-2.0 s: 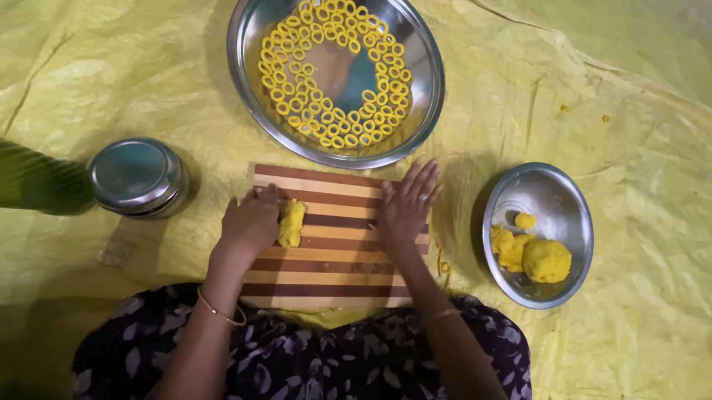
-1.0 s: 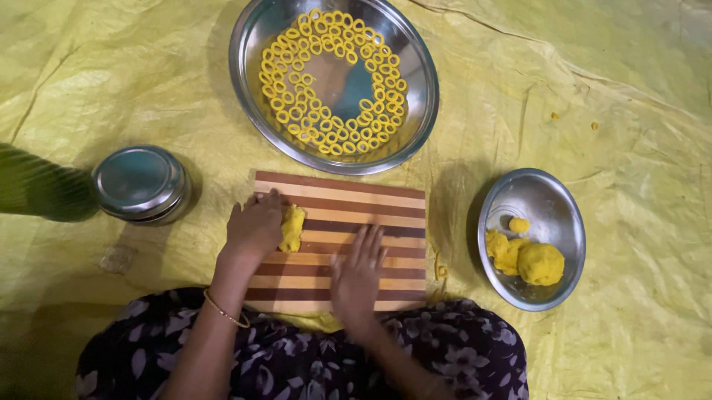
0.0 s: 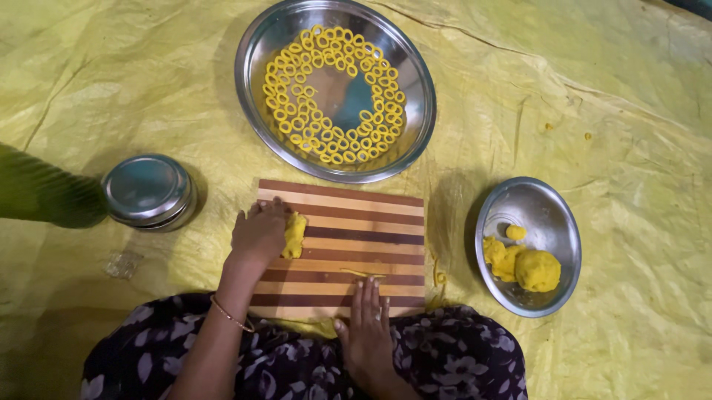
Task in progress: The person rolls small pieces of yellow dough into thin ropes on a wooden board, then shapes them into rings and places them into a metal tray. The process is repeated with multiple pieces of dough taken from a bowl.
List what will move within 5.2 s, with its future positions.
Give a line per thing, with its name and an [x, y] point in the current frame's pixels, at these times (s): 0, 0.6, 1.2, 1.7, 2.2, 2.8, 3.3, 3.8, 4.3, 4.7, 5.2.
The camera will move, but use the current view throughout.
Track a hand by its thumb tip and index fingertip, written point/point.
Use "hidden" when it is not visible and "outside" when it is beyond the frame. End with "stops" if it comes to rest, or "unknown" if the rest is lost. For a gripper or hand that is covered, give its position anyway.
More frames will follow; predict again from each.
small yellow dough piece (rope/ring): [362, 273] [360, 279] [359, 285] [357, 293] [366, 284] [360, 289] [364, 294] [364, 294] [362, 293] [363, 297] [348, 278]
left hand: [277, 224]/[274, 198] [276, 222]/[275, 195] [272, 258]/[273, 222] [341, 289]/[353, 274] [341, 291]/[346, 286] [353, 294]/[354, 286] [357, 302]/[362, 290] [360, 306]/[364, 294] [359, 305]/[363, 293] [350, 303]/[355, 296] [340, 282]/[343, 283]
right hand: [338, 316]/[363, 283] [336, 266]/[364, 233] [379, 294]/[378, 285] [370, 300]/[367, 292] [386, 293]/[387, 281] [368, 306]/[370, 291] [371, 300]/[373, 284] [372, 297]/[374, 283] [370, 298]/[372, 285] [375, 297]/[375, 282] [378, 294]/[372, 292]

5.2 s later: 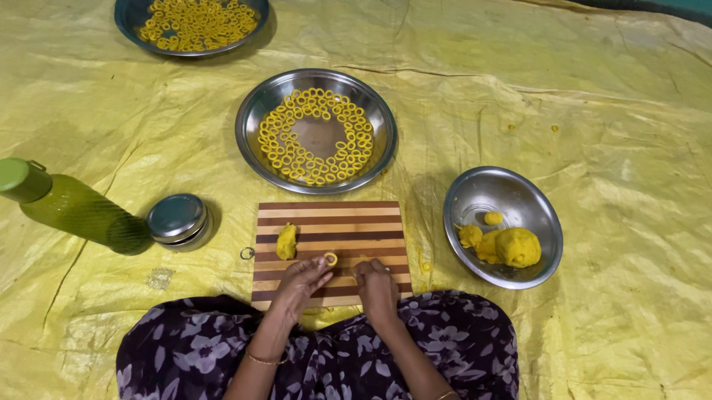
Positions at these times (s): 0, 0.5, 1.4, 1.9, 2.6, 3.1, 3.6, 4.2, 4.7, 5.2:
oblong lump of yellow dough: [286, 241] [286, 241] [286, 241] [286, 241] [286, 241] [286, 241] [286, 241] [298, 228] [327, 249] [336, 264]
small yellow dough piece (rope/ring): [330, 259] [322, 255] [337, 271] [341, 273] [355, 268] [325, 149] hidden hidden hidden hidden
left hand: [324, 263]/[326, 263] [323, 260]/[324, 259] [330, 260]/[343, 268] [335, 269]/[340, 269] [312, 247]/[317, 248] [287, 234]/[288, 231] [296, 222]/[297, 219] [310, 232]/[287, 215] [326, 243]/[327, 233] [343, 261]/[347, 248]
right hand: [364, 276]/[358, 274] [359, 275]/[357, 273] [363, 269]/[357, 260] [354, 272]/[346, 265] [364, 268]/[360, 265] [334, 145]/[331, 143] [320, 133]/[313, 126] [322, 132]/[320, 128] [366, 249]/[363, 243] [353, 269]/[348, 251]

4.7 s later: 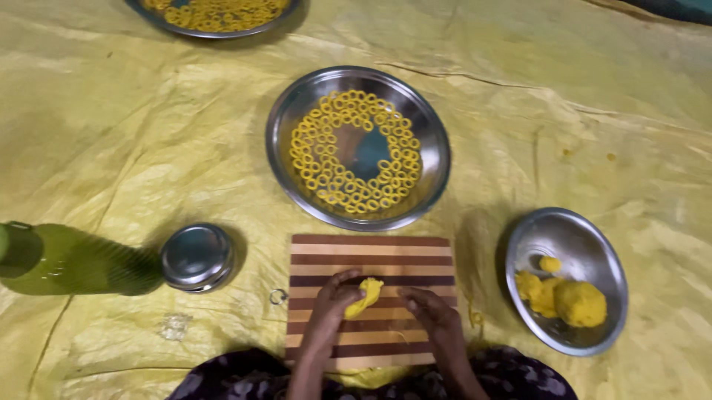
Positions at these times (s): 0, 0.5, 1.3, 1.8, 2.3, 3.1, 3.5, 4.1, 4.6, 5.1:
oblong lump of yellow dough: [363, 298] [379, 327] [373, 326] [348, 298] [331, 285] stops
small yellow dough piece (rope/ring): hidden hidden hidden [422, 299] [403, 333] hidden hidden hidden [402, 284] [406, 304]
left hand: [363, 292]/[359, 272] [388, 325]/[384, 296] [384, 322]/[382, 302] [359, 302]/[357, 289] [332, 290]/[325, 269] [326, 320]/[317, 268] [324, 316]/[317, 265] [326, 315]/[321, 265] [328, 314]/[322, 266] [328, 309]/[321, 266]
right hand: [410, 305]/[404, 292] [397, 334]/[392, 309] [394, 328]/[385, 314] [430, 304]/[420, 294] [413, 333]/[408, 329] [417, 248]/[446, 228] [380, 327]/[408, 301] [410, 259]/[443, 242] [410, 241]/[441, 224] [400, 304]/[428, 279]

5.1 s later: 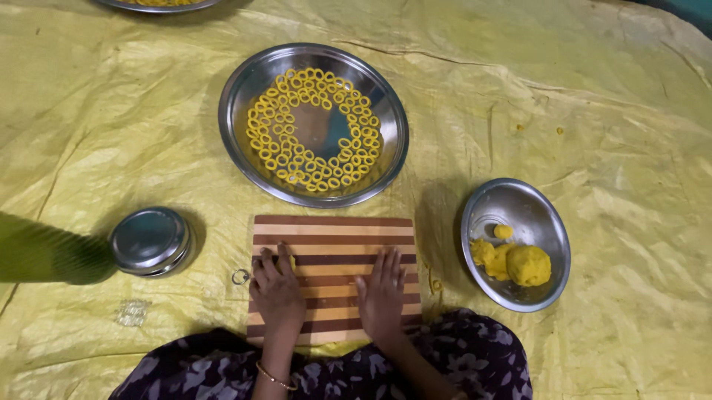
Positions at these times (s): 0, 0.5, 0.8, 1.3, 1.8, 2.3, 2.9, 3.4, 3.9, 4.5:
small yellow dough piece (rope/ring): [365, 276] [370, 296] [373, 308] [371, 300] [372, 298] [361, 276] hidden hidden hidden [365, 264]
right hand: [358, 275]/[384, 250] [348, 289]/[373, 262] [393, 260]/[400, 253] [386, 294]/[374, 286] [381, 307]/[382, 296] [380, 269]/[375, 265] [331, 260]/[348, 228] [350, 225]/[374, 205] [349, 273]/[369, 245] [380, 202]/[404, 186]

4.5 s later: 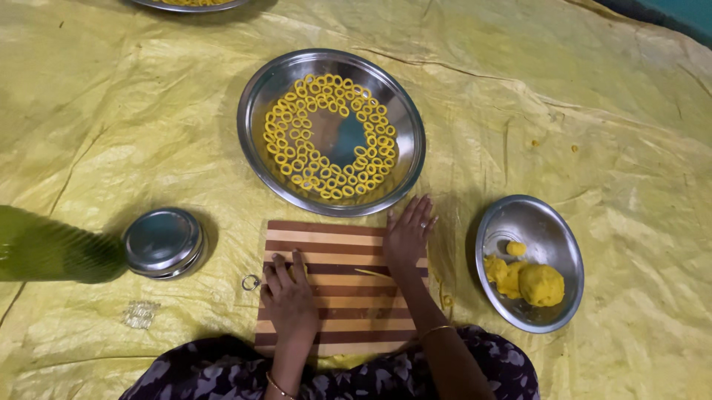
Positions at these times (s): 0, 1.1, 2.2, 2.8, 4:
small yellow dough piece (rope/ring): [374, 273] [353, 327] [376, 323] [363, 321] [365, 320]
left hand: [303, 298]/[292, 249] [319, 314]/[325, 290] [359, 329]/[360, 325] [357, 324]/[357, 317] [355, 316]/[359, 319]
right hand: [391, 210]/[417, 196] [378, 331]/[375, 325] [398, 334]/[395, 325] [368, 321]/[363, 324] [387, 316]/[378, 305]

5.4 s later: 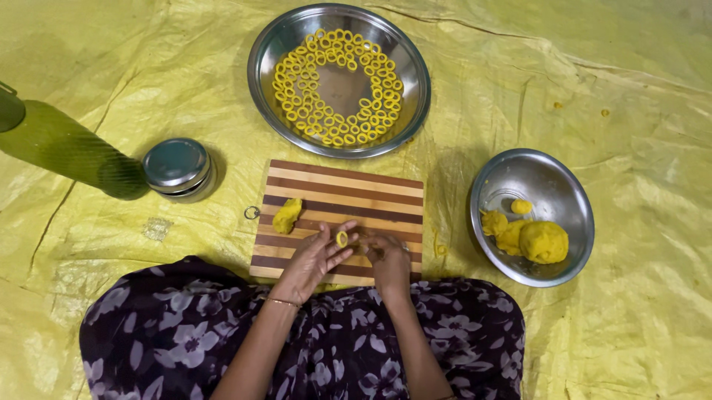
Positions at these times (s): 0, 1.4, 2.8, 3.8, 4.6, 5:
oblong lump of yellow dough: [287, 216] [287, 216] [299, 213] [346, 249] [335, 264] [321, 251]
small yellow dough piece (rope/ring): [342, 239] [367, 217] hidden hidden hidden hidden
left hand: [326, 225]/[345, 232] [344, 237]/[349, 238] [299, 221]/[291, 205] [353, 260]/[351, 242] [349, 253]/[349, 248] [335, 236]/[332, 232]
right hand: [367, 249]/[365, 240] [375, 221]/[376, 216] [306, 195]/[299, 186] [357, 253]/[355, 244] [359, 261]/[355, 254] [394, 246]/[387, 233]

